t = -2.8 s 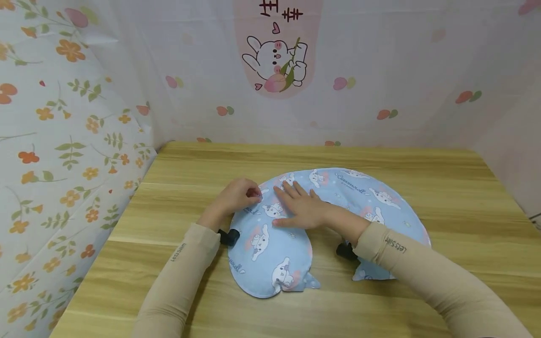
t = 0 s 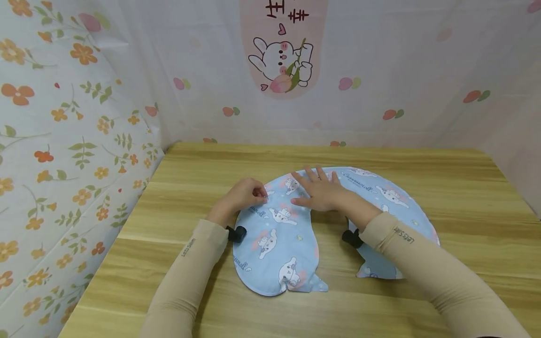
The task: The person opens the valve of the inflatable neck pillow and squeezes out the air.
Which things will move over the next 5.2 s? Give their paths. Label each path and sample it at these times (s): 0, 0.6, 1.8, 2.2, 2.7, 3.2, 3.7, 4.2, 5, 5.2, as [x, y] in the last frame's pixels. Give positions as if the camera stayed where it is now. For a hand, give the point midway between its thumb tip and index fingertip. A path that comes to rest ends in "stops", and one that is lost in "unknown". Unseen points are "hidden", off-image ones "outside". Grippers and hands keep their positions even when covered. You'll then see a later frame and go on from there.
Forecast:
right hand: [296, 187] [364, 199] [360, 214] [357, 212] [351, 207] [348, 203] [346, 198] [354, 200] [362, 216] [363, 218]

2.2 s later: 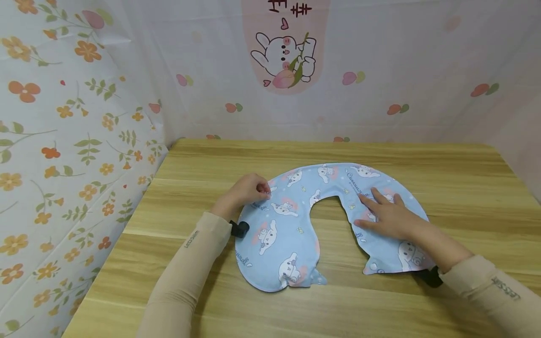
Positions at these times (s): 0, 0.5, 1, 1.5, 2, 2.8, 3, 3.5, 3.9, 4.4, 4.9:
right hand: [360, 209] [354, 204] [351, 200] [349, 195] [357, 197] [365, 213] [366, 215] [366, 206] [372, 208] [372, 209] [365, 206]

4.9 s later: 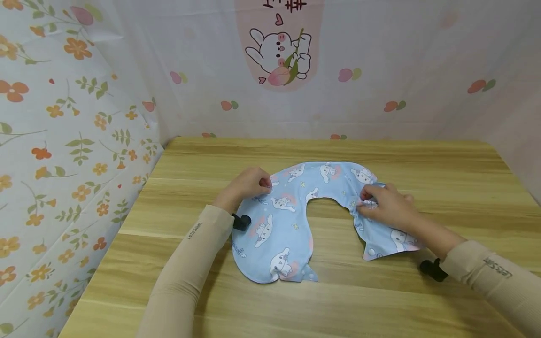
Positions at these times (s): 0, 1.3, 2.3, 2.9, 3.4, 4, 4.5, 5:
right hand: [362, 205] [358, 206] [326, 181] [315, 183] [312, 184] [301, 187] [296, 190] [298, 190]

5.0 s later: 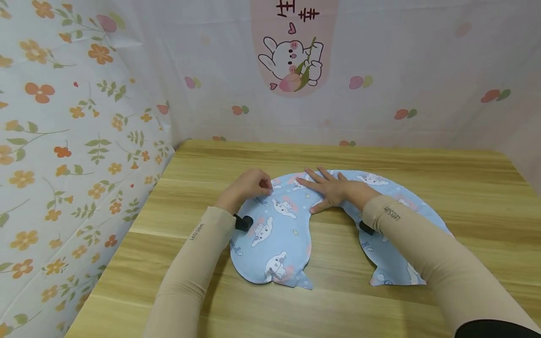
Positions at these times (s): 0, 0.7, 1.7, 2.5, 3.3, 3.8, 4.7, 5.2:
left hand: [274, 193] [273, 194] [276, 194] [275, 194] [271, 194] [260, 203] [284, 247] [282, 249]
right hand: [306, 194] [293, 199] [290, 209] [283, 196] [281, 191] [276, 193] [276, 194] unknown

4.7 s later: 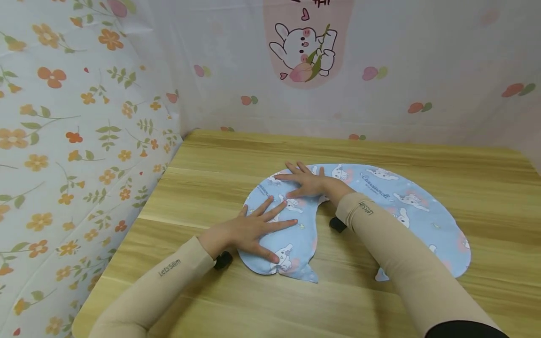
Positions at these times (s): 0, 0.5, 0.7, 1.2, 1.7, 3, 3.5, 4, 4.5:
left hand: [290, 240] [288, 242] [289, 241] [303, 256] [291, 233] [274, 213] [271, 214] [271, 183] [281, 180]

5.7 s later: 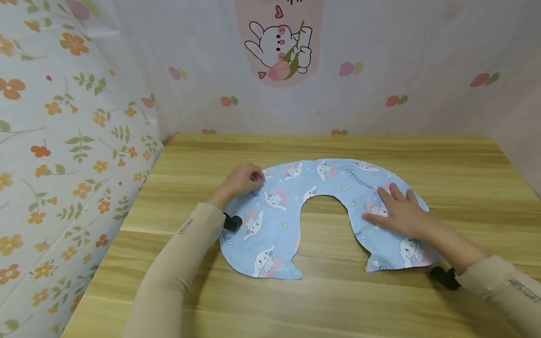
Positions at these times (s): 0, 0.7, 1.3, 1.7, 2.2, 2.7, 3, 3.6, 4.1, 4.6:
right hand: [375, 201] [354, 187] [381, 200] [372, 198] [360, 191] [361, 176] [357, 176] [332, 181] [307, 175] [292, 178]

